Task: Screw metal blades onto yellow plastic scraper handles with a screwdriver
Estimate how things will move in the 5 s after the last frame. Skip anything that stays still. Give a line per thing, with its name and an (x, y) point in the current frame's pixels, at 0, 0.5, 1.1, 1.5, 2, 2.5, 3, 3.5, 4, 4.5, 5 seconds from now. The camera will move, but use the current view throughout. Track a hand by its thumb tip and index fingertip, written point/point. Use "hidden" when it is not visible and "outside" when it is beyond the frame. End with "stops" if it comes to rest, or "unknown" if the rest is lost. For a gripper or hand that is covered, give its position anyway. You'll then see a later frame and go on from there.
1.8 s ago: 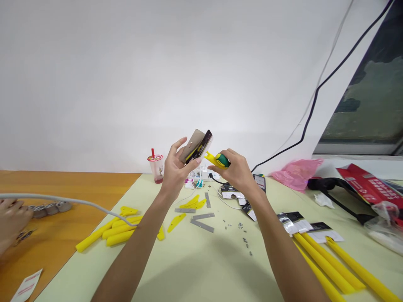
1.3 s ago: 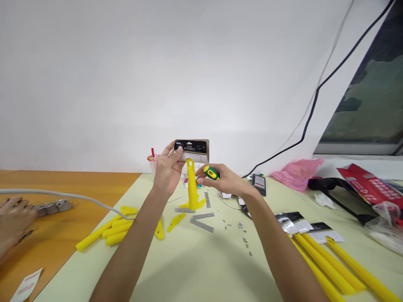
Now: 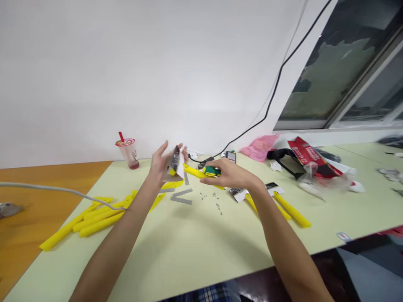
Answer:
green and yellow screwdriver: (211, 171) (273, 218) (257, 211) (226, 205) (232, 191) (210, 185) (227, 177) (230, 168) (230, 167) (233, 169) (229, 174)
yellow scraper with blade: (194, 172) (261, 211) (257, 211) (268, 216) stops
black and white cardboard sleeve: (177, 162) (250, 197) (256, 193) stops
yellow plastic scraper handle: (102, 217) (102, 217) (102, 217) (102, 217) (104, 217) (97, 225) (168, 246) (173, 197) (173, 199) (183, 220) (183, 218)
left hand: (172, 140)/(183, 145) (256, 181)/(254, 177) (215, 221)/(217, 217) (129, 221)/(134, 215) (118, 212)/(121, 209) (113, 219)/(119, 210) (185, 233)/(178, 217) (183, 189)/(180, 181) (182, 190)/(183, 186) (197, 209)/(190, 192) (171, 195)/(170, 193)
right hand: (201, 181)/(214, 180) (260, 219)/(268, 222) (251, 212)/(259, 211) (227, 208)/(229, 208) (226, 175)/(225, 183) (209, 180)/(208, 182) (221, 173)/(222, 171) (227, 174)/(227, 163) (227, 173)/(227, 163) (230, 172)/(231, 162) (223, 175)/(225, 169)

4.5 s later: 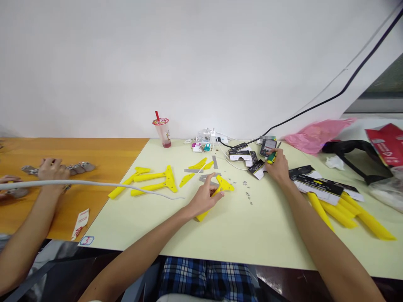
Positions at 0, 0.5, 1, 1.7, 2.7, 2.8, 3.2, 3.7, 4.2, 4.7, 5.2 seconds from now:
green and yellow screwdriver: (271, 158) (265, 163) (263, 164) (267, 163) (242, 176) (245, 174) (256, 165) (256, 165) (245, 173) (234, 178) (233, 181)
yellow plastic scraper handle: (212, 200) (212, 198) (212, 198) (212, 198) (212, 198) (212, 198) (209, 197) (209, 174) (213, 195) (211, 199) (206, 201)
grey metal blade: hidden hidden hidden (227, 143) (225, 170) (228, 166) (241, 157) (242, 157) (225, 168) (218, 175) (216, 178)
left hand: (226, 193)/(219, 175) (200, 175)/(199, 173) (198, 172)/(198, 168) (226, 140)/(218, 141) (229, 177)/(221, 173) (230, 186)/(222, 172) (223, 188)/(223, 177) (208, 158)/(206, 155) (220, 179)/(217, 178) stops
right hand: (266, 161)/(269, 150) (258, 163)/(261, 156) (258, 163)/(260, 157) (261, 162)/(264, 155) (233, 175)/(233, 170) (237, 171)/(237, 167) (247, 163)/(252, 161) (248, 162)/(252, 160) (234, 170)/(239, 167) (224, 177)/(228, 173) (223, 180)/(227, 176)

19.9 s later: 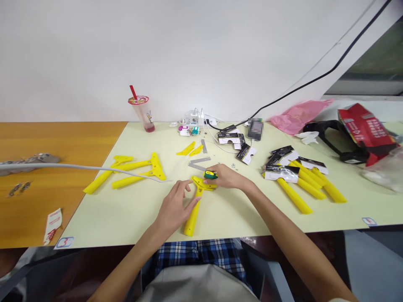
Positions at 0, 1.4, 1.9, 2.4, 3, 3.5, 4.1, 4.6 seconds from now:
green and yellow screwdriver: (210, 174) (243, 191) stops
grey metal blade: (210, 183) (209, 182) (209, 182) (208, 175) (189, 205) (179, 192) (181, 193) (189, 199)
yellow plastic clamp plate: (203, 184) (208, 178) (209, 178) (207, 171) (183, 203) (173, 194) (176, 194) (183, 199)
left hand: (197, 195)/(195, 183) (205, 179)/(208, 176) (204, 180)/(206, 178) (205, 175)/(205, 173) (201, 208)/(196, 213) (192, 190)/(186, 200) (197, 192)/(194, 196) (204, 207)/(198, 210)

